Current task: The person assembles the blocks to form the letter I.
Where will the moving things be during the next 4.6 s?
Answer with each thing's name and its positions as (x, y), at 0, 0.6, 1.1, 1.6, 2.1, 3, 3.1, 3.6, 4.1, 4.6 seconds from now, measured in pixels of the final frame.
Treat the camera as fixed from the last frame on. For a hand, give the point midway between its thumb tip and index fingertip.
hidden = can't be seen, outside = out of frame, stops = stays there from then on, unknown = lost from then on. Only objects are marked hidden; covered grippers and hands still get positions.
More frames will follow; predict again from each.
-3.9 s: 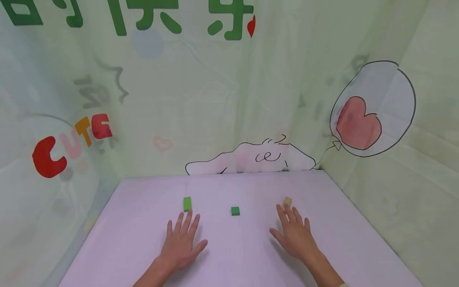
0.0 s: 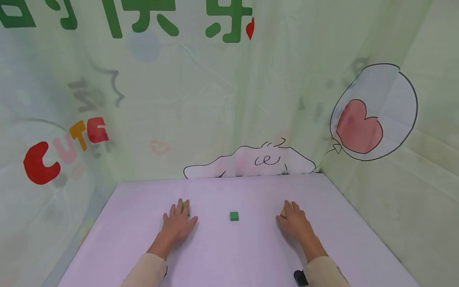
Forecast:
natural wood rectangular block: (284, 210) (284, 210) (284, 210) (284, 210) (283, 210) (284, 211) (283, 211) (275, 213) (266, 214) (261, 218)
right hand: (293, 209) (291, 208) (293, 210) (294, 209) (295, 209) (294, 209) (293, 209) (285, 211) (276, 212) (270, 215)

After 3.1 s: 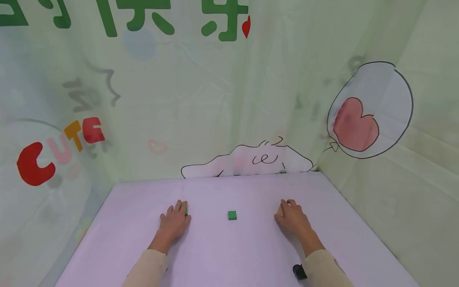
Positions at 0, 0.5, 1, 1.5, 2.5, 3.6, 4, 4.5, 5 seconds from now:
natural wood rectangular block: (280, 210) (274, 212) (264, 213) (259, 217) (249, 227) (239, 238) stops
right hand: (291, 208) (283, 210) (273, 211) (268, 214) (256, 226) (245, 238) (244, 240) stops

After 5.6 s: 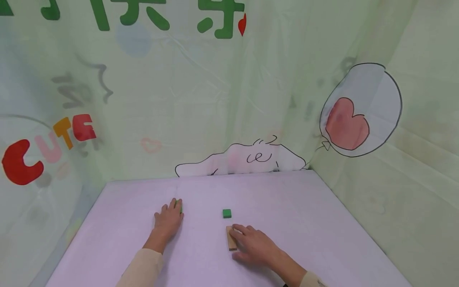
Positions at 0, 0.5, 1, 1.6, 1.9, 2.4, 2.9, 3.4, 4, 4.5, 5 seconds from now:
light green rectangular block: (179, 206) (180, 208) (187, 210) (193, 215) (196, 218) (205, 229) (217, 240) (226, 251) (231, 258) stops
left hand: (192, 206) (193, 207) (201, 210) (207, 215) (209, 217) (219, 227) (233, 239) (242, 251) (248, 257) stops
right hand: (241, 244) (242, 247) (242, 247) (243, 245) (247, 245) (244, 244) (241, 248) (241, 250) (241, 253) stops

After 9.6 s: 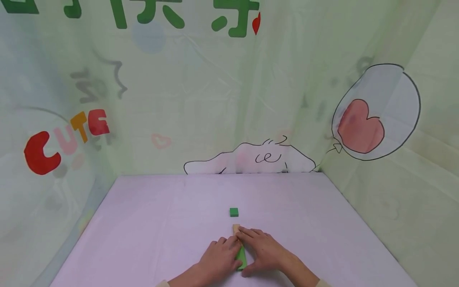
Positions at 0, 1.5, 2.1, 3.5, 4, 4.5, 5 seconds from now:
right hand: (248, 252) (248, 212) (246, 211) (247, 214) (247, 213) (256, 215) (254, 217)

